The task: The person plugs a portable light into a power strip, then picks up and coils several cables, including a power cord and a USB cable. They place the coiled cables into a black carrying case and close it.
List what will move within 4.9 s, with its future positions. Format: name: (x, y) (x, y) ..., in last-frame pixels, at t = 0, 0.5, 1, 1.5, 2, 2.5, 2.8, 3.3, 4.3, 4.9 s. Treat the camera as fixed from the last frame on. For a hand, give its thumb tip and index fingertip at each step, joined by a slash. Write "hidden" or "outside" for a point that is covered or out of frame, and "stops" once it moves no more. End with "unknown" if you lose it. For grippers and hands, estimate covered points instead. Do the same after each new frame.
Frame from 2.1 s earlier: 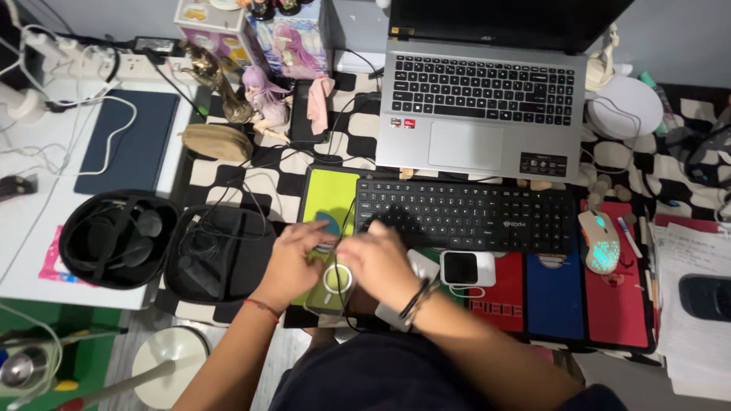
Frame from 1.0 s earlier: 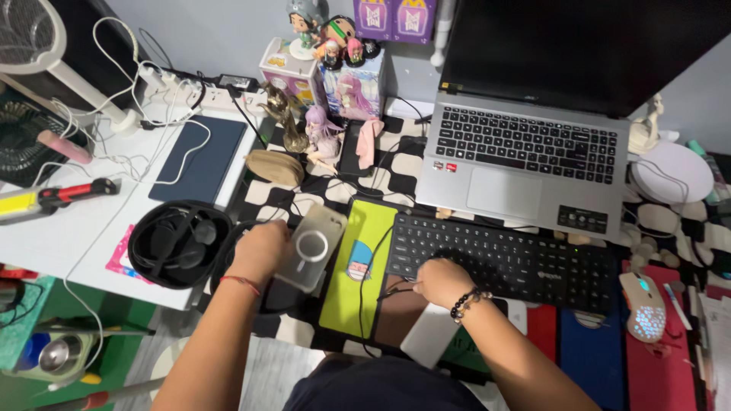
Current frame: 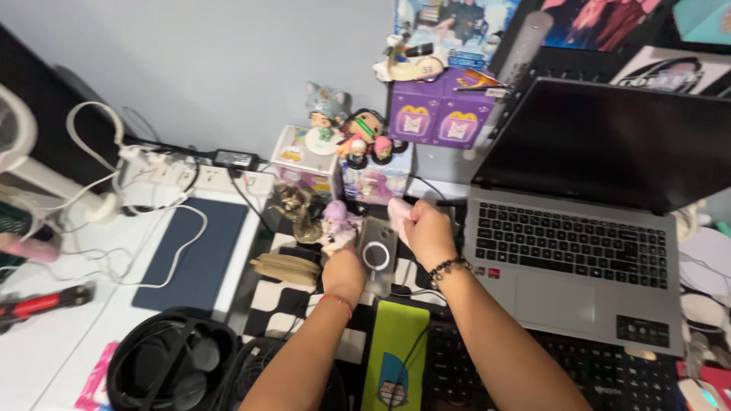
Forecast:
pink cloth: (400, 215) (394, 222) (380, 223) (380, 223) (380, 223) (380, 223) hidden hidden hidden hidden
plain white rectangular power bank: outside outside outside outside outside (380, 266) (377, 234) (379, 232) (377, 244) (377, 244)
white power bank with black screen: outside outside outside outside outside outside outside outside outside (496, 340)
thin black cable: (405, 360) (405, 360) (386, 388) (404, 369) stops
left hand: (352, 257)/(352, 253) (371, 244)/(357, 237) (398, 391)/(396, 385) outside outside (353, 282)/(364, 274) (355, 272)/(360, 261) (364, 258)/(371, 255) (413, 299)/(418, 297) (389, 272)/(400, 271)
right hand: (408, 219)/(412, 217) (404, 233)/(408, 223) (486, 368)/(479, 362) outside outside (385, 292)/(378, 293) (384, 252)/(380, 253) (386, 252)/(396, 233) outside (488, 366)/(494, 312)

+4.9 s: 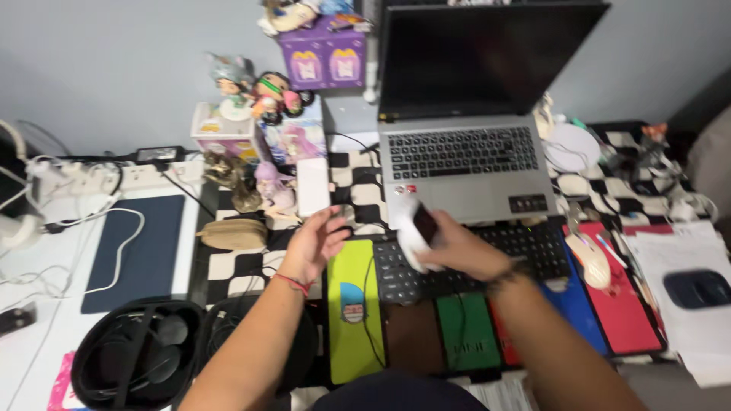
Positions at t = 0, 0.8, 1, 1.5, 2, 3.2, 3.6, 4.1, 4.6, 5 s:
white power bank with black screen: (418, 232) (317, 179) (316, 171) (294, 172) stops
black zippered carrying case: (188, 356) (188, 356) (188, 356) (188, 356) (195, 350) (192, 342) (236, 339) (252, 340) (246, 378) (280, 374)
left hand: (326, 214)/(336, 212) (311, 190)/(310, 184) (313, 186)/(308, 178) (215, 248)/(221, 239) (187, 356)/(183, 344) (151, 401)/(115, 394) (199, 401)/(182, 381) (202, 357)/(175, 361) (167, 390)/(200, 355) (210, 349)/(240, 327)
right hand: (418, 256)/(417, 218) (326, 184)/(329, 181) (325, 180)/(329, 177) (353, 255)/(348, 248) (282, 294)/(284, 291) (221, 309)/(220, 320) (246, 277)/(226, 300) (281, 326)/(307, 316) (253, 285)/(232, 336) (219, 278)/(215, 292)

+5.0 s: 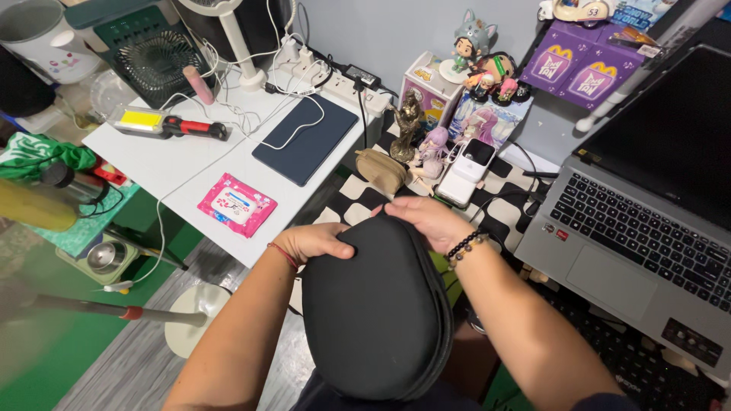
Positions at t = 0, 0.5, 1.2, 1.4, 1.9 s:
black zippered carrying case: (375, 308) (385, 305) (370, 266) (360, 226) (355, 181)
left hand: (350, 253)/(366, 252) (365, 253)/(380, 246) (321, 223)/(340, 230) (303, 200)/(326, 208) (302, 193)/(335, 186)
right hand: (388, 207)/(376, 216) (398, 214)/(393, 205) (425, 218)/(431, 207) (437, 220)/(445, 215) (392, 248)/(392, 247)

